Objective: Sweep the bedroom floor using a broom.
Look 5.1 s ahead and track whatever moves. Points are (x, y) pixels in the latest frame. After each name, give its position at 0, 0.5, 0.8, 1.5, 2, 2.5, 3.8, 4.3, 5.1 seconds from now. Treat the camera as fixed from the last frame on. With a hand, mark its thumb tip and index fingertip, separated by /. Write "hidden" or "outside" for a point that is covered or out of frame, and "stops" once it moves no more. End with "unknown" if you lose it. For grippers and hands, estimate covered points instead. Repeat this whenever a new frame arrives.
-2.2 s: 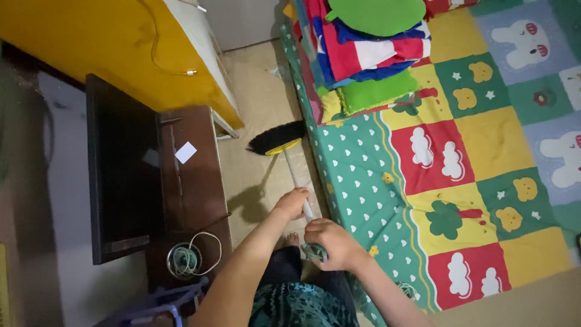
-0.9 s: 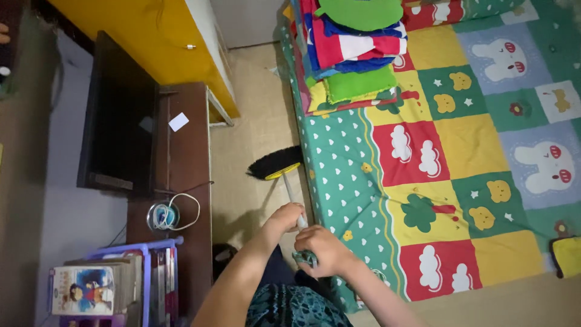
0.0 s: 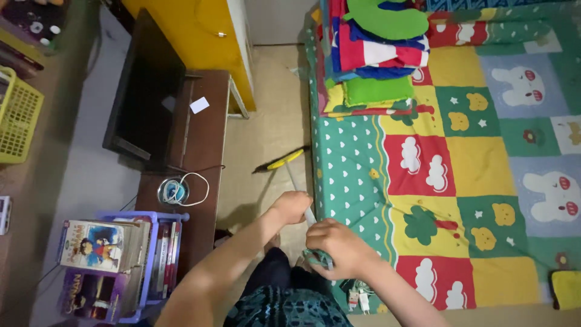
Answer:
black and yellow broom with white handle: (293, 181) (261, 144) (244, 131) (245, 138) (258, 152) (283, 173) (286, 173) (244, 148) (235, 158)
left hand: (302, 213)/(304, 207) (271, 180)/(275, 175) (256, 166)/(260, 164) (259, 175)/(265, 172) (272, 189)/(280, 183) (292, 206)/(299, 202) (311, 202)/(313, 195) (265, 177)/(269, 176) (259, 186)/(262, 183)
right hand: (314, 266)/(317, 253) (266, 225)/(272, 209) (252, 190)/(250, 177) (258, 182)/(262, 179) (271, 205)/(280, 202) (300, 236)/(309, 232) (329, 238)/(339, 243) (263, 202)/(269, 203) (249, 189)/(250, 183)

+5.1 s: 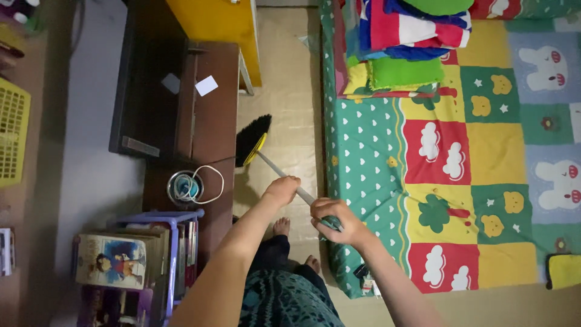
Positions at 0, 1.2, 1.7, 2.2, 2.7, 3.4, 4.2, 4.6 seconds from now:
black and yellow broom with white handle: (275, 169) (306, 224) (337, 226) (352, 234) (336, 209) (306, 148) (305, 165) (311, 188)
left hand: (291, 190)/(293, 187) (316, 231)/(317, 227) (345, 231)/(344, 231) (359, 240)/(360, 239) (348, 228)/(349, 225) (303, 174)/(304, 176) (301, 195)/(306, 195) (302, 213)/(305, 214)
right hand: (312, 222)/(316, 217) (369, 284)/(375, 278) (401, 289)/(410, 286) (421, 305)/(433, 304) (412, 317)/(421, 318) (307, 227)/(311, 219) (309, 248)/(311, 240) (308, 274)/(318, 268)

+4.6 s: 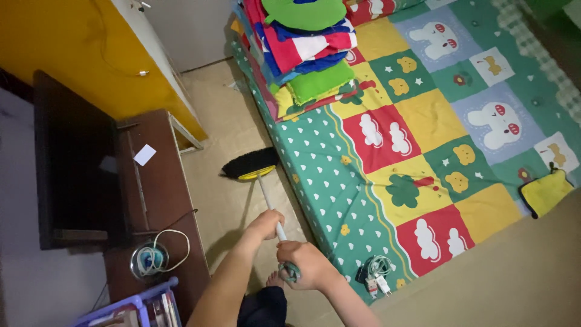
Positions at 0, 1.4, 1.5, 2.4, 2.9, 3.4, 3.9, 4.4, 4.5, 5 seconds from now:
black and yellow broom with white handle: (267, 198) (284, 260) (281, 256) (247, 154) (256, 183) (266, 203) (281, 238) (300, 280) (303, 286) (311, 316)
left hand: (275, 229)/(278, 228) (297, 286)/(305, 282) (297, 281)/(304, 277) (265, 188)/(265, 187) (275, 217)/(278, 215) (280, 234)/(283, 233) (290, 268)/(293, 267) (302, 310)/(306, 308) (304, 314)/(309, 312) outside
right hand: (280, 276)/(287, 266) outside outside (271, 235)/(265, 224) (277, 253)/(272, 243) (289, 281)/(289, 274) outside outside outside outside

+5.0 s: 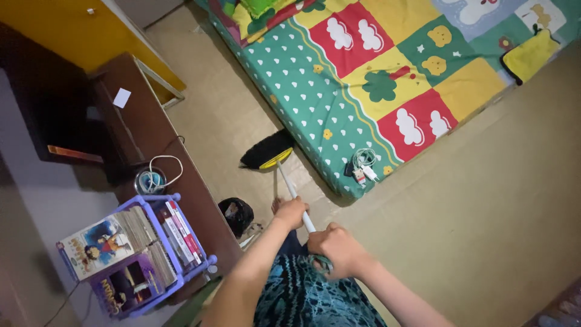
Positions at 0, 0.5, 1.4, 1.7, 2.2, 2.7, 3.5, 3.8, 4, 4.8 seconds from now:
black and yellow broom with white handle: (288, 182) (281, 188) (225, 119) (234, 133) (256, 157) (280, 191) (298, 242) (299, 251) (296, 255) (234, 163)
left hand: (301, 216)/(305, 215) (295, 218)/(300, 216) (248, 149)/(252, 151) (256, 167)/(260, 163) (274, 190)/(278, 188) (295, 226)/(299, 224) (313, 271)/(316, 265) (318, 278)/(321, 273) (318, 279)/(322, 275) (259, 188)/(263, 187)
right hand: (320, 267)/(319, 255) (305, 276)/(305, 267) (251, 188)/(249, 178) (253, 192)/(252, 184) (278, 226)/(272, 216) (311, 278)/(305, 270) outside outside outside (264, 250)/(258, 241)

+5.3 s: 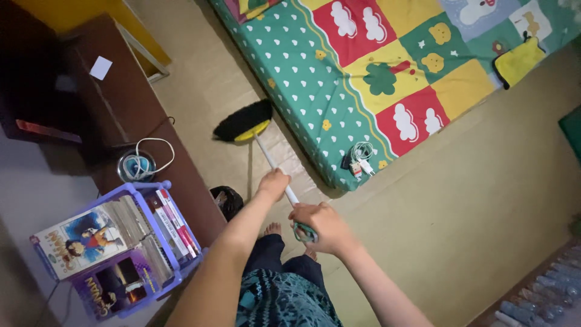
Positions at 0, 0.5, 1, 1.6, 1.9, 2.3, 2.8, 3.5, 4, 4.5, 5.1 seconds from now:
black and yellow broom with white handle: (269, 157) (283, 180) (302, 215) (325, 244) (324, 247) (279, 202) (229, 172) (259, 184) (291, 182) (324, 201) (351, 228)
left hand: (280, 184)/(283, 182) (297, 213)/(299, 210) (311, 247)/(315, 244) (339, 266)/(342, 263) (347, 266)/(351, 262) (316, 215)/(318, 213) (269, 188)/(272, 187) (290, 193)/(296, 189) (322, 198)/(326, 196) (347, 218)/(351, 215) (374, 240)/(378, 235)
right hand: (303, 236)/(294, 222) (323, 278)/(314, 266) (348, 325)/(341, 311) outside outside (359, 300)/(369, 294) (295, 223)/(299, 225) (332, 214)/(331, 211) (369, 240)/(376, 235) (402, 271)/(414, 266) (457, 326)/(475, 318)

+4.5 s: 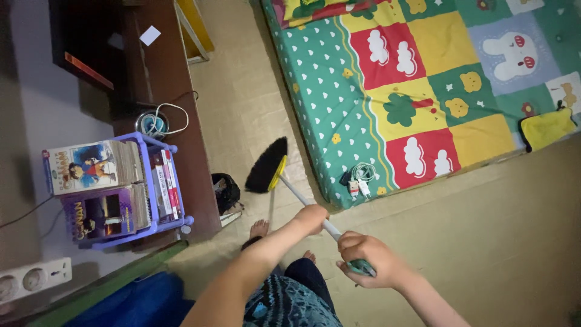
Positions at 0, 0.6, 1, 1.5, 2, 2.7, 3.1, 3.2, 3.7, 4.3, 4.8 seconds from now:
black and yellow broom with white handle: (298, 194) (312, 223) (295, 209) (261, 189) (264, 202) (273, 253) (279, 301) (280, 312) outside outside (267, 309)
left hand: (319, 223)/(324, 222) (336, 248)/(341, 245) (319, 228)/(320, 228) (278, 216)/(282, 216) (278, 230)/(282, 230) (279, 275)/(284, 276) (283, 317)/(288, 318) outside outside outside (273, 313)/(274, 314)
right hand: (340, 267)/(352, 265) outside/(390, 326) outside (274, 287)/(279, 284) (266, 291)/(276, 294) outside outside outside outside outside outside

